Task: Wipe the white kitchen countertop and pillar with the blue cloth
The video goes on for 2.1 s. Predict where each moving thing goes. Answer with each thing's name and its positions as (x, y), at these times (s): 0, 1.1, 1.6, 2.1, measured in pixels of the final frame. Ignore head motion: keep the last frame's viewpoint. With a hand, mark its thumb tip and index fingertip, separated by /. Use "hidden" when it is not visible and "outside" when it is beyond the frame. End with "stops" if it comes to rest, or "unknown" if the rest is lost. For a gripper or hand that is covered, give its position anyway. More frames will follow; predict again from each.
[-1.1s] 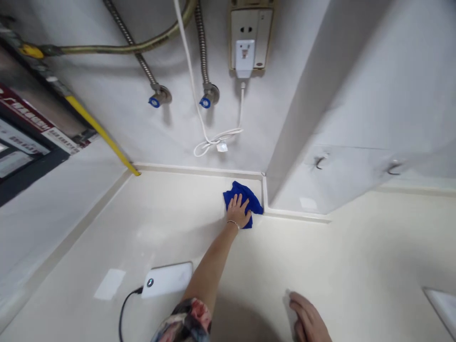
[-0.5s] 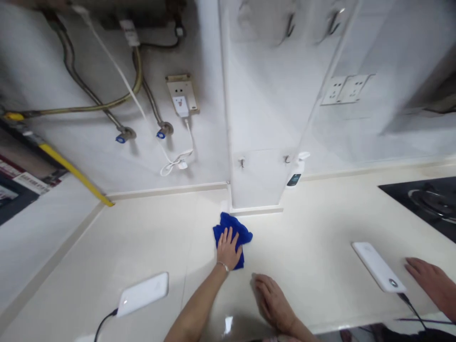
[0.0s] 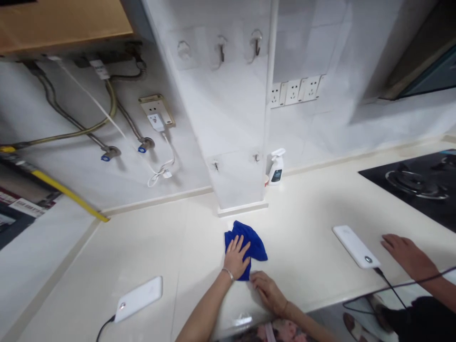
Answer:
blue cloth: (245, 246) (248, 206) (247, 210) (233, 215)
left hand: (247, 256)/(250, 241) (248, 210)/(259, 206) (244, 214)/(255, 207) (225, 221)/(236, 211)

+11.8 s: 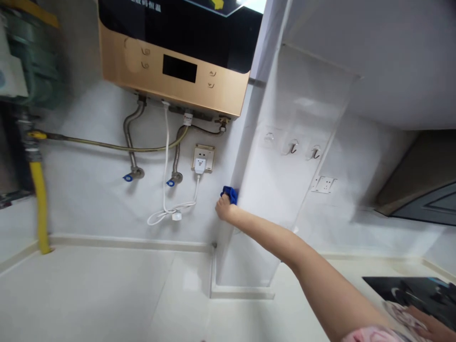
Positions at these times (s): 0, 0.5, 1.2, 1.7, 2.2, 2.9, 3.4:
blue cloth: hidden hidden (227, 241) (226, 271) (235, 287) (268, 292) (263, 250)

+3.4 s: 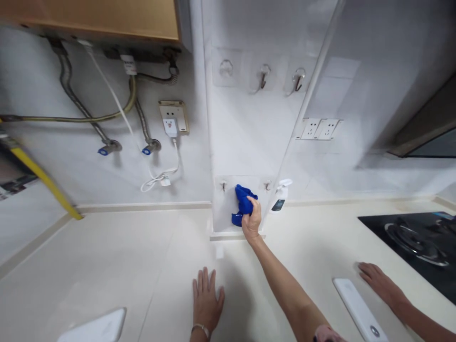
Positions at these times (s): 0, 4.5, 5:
blue cloth: (244, 204) (294, 151) (287, 139)
right hand: (250, 210)/(247, 196) (299, 157)/(285, 140) (272, 145)/(284, 116)

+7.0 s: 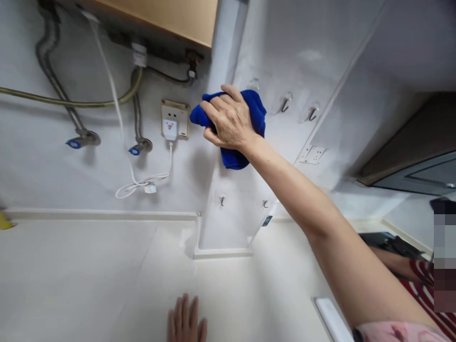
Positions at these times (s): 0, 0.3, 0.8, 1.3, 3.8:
blue cloth: (232, 123) (235, 138) (254, 163) (243, 191) hidden
right hand: (205, 128)/(199, 111) (222, 146)/(212, 129) (245, 169)/(246, 152) (234, 192)/(235, 180) unknown

